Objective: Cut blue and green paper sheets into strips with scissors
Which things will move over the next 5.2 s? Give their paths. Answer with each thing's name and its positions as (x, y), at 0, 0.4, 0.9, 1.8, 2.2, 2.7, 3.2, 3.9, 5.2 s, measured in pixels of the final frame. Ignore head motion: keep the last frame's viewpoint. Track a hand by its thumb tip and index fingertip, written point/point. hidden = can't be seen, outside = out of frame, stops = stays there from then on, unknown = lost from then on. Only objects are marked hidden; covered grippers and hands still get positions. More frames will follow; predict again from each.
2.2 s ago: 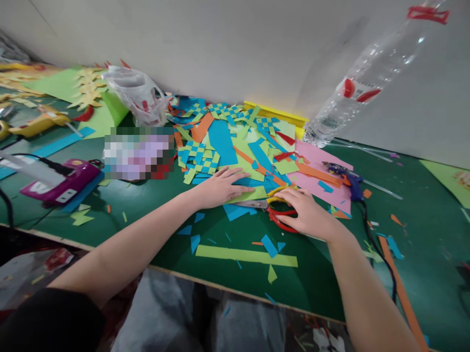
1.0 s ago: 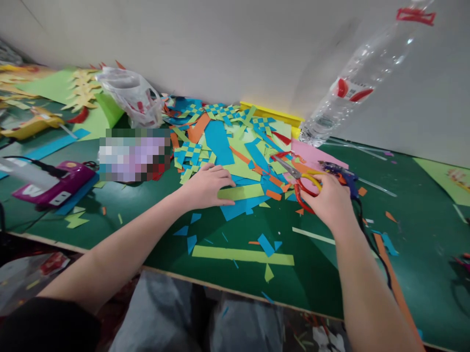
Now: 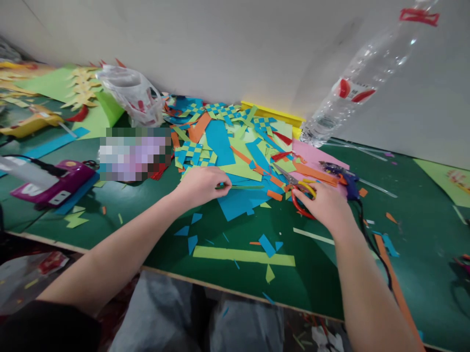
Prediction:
creased green paper strip: (234, 188) (234, 194) (231, 197) (231, 197) (234, 198) (235, 198) (239, 196) (240, 195) (248, 195)
flat green paper strip: hidden hidden (263, 156) (268, 163) (268, 168) stops
left hand: (226, 186)/(227, 189) (231, 192)/(229, 192) (234, 180)/(230, 180) (232, 175)/(234, 170) (234, 209)/(236, 189) (235, 204)/(237, 192) (239, 199)/(243, 191) (240, 201)/(246, 187) (241, 191)/(242, 193)
right hand: (296, 189)/(303, 185) (301, 186)/(306, 189) (294, 190)/(292, 185) (289, 187)/(286, 181) (292, 187)/(291, 182) (270, 204)/(270, 189) (264, 209)/(264, 203) (272, 201)/(267, 205) (266, 203)/(269, 195)

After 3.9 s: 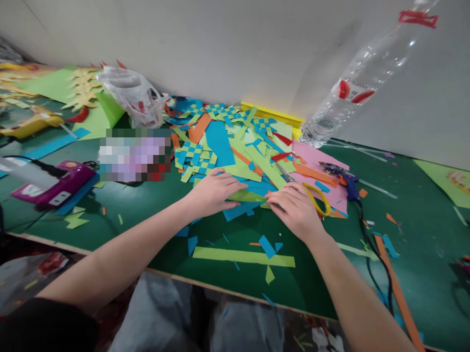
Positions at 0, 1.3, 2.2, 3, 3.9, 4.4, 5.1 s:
left hand: (240, 202)/(246, 188) (241, 192)/(242, 194) (241, 190)/(240, 193) (243, 196)/(249, 183) (236, 184)/(239, 188) (244, 195)/(242, 193) (246, 196)/(242, 200)
right hand: (272, 202)/(267, 206) (266, 204)/(269, 195) (267, 201)/(268, 199) (269, 201)/(266, 199) (254, 200)/(242, 195) (255, 197)/(252, 195) (258, 196)/(255, 197)

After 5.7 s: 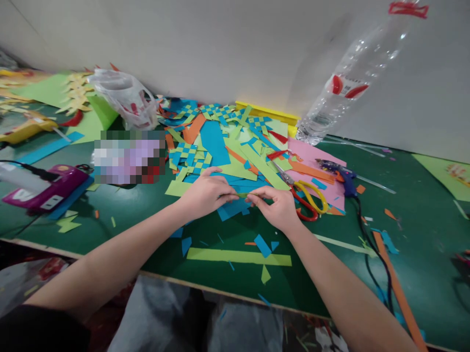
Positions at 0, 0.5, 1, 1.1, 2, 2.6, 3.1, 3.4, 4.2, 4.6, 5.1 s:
creased green paper strip: (241, 196) (241, 196) (241, 202) (241, 201) (242, 192) (247, 185) (260, 180) (274, 187) (281, 181) (288, 188) (291, 189)
left hand: (238, 196)/(234, 201) (238, 197)/(234, 200) (239, 199)/(236, 203) (240, 199)/(237, 203) (237, 194)/(235, 194) (236, 191)/(232, 193) (236, 192)/(230, 200) (241, 200)/(235, 207) (241, 196)/(236, 201) (244, 203)/(240, 201) (243, 201)/(238, 200)
right hand: (249, 196)/(248, 200) (249, 198)/(249, 201) (243, 204)/(242, 198) (244, 203)/(241, 201) (258, 194)/(260, 197) (271, 184)/(274, 184) (279, 178)/(280, 178) (247, 203)/(246, 191) (256, 189)/(254, 191) (247, 198)/(248, 194) (249, 195)/(251, 194)

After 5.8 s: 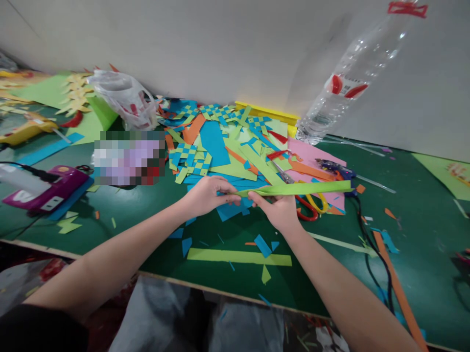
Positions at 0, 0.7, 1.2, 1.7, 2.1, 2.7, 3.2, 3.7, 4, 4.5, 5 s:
creased green paper strip: (291, 189) (292, 188) (293, 190) (293, 203) (287, 189) (279, 181) (281, 181) (284, 183) (284, 182) (272, 179) (276, 180)
left hand: (242, 198)/(238, 203) (242, 199)/(239, 205) (242, 201)/(237, 207) (243, 208)/(240, 206) (243, 208)/(237, 212) (243, 206)/(228, 210) (243, 208)/(229, 212) (244, 208)/(229, 214) stops
right hand: (250, 194)/(253, 197) (250, 194)/(252, 198) (249, 194)/(253, 202) (243, 203)/(247, 210) (243, 201)/(245, 205) (250, 195)/(249, 195) (251, 191)/(254, 203) (251, 191)/(254, 201) (251, 191)/(256, 203) (255, 185)/(256, 193) (258, 183)/(259, 191)

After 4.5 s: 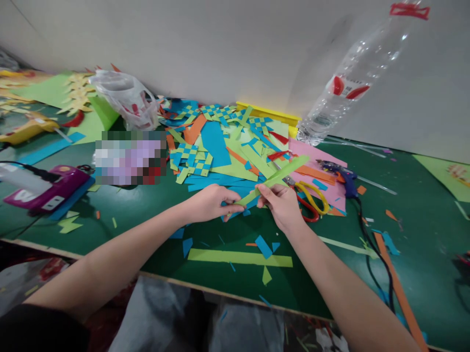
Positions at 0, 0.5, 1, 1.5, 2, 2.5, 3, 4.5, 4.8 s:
creased green paper strip: (273, 180) (278, 181) (272, 182) (274, 182) (273, 183) (274, 184) (275, 186) (272, 193) (271, 194)
left hand: (245, 211)/(227, 216) (246, 212)/(229, 217) (246, 214)/(228, 218) (247, 215)/(231, 221) (247, 217)/(231, 224) (247, 220)/(227, 227) (246, 221)/(224, 230) (244, 223)/(223, 234) (244, 224)/(224, 235)
right hand: (257, 186)/(257, 194) (259, 184)/(260, 191) (261, 184)/(265, 193) (265, 180)/(266, 187) (269, 178)/(268, 185) (279, 173)/(275, 177) (286, 171)/(281, 175) (299, 167)/(295, 172) (301, 166)/(296, 172)

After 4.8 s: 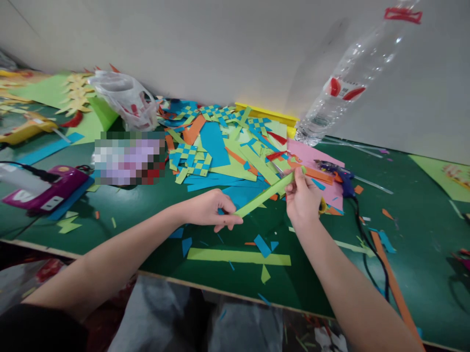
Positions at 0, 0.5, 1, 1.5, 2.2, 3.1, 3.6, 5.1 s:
creased green paper strip: (269, 193) (267, 194) (257, 171) (237, 167) (205, 177) (209, 174) (214, 175) (222, 181)
left hand: (243, 223)/(222, 234) (242, 220)/(225, 232) (225, 167)/(222, 182) (201, 148)/(201, 156) (242, 200)/(239, 198) (241, 194)/(236, 202) (239, 189)/(243, 185) (195, 150)/(191, 141)
right hand: (298, 165)/(293, 172) (300, 166)/(296, 172) (301, 166)/(300, 173) (274, 174)/(273, 175) (245, 202)/(246, 200) (241, 209)/(247, 213) (242, 212)/(247, 216) (247, 211)/(256, 214)

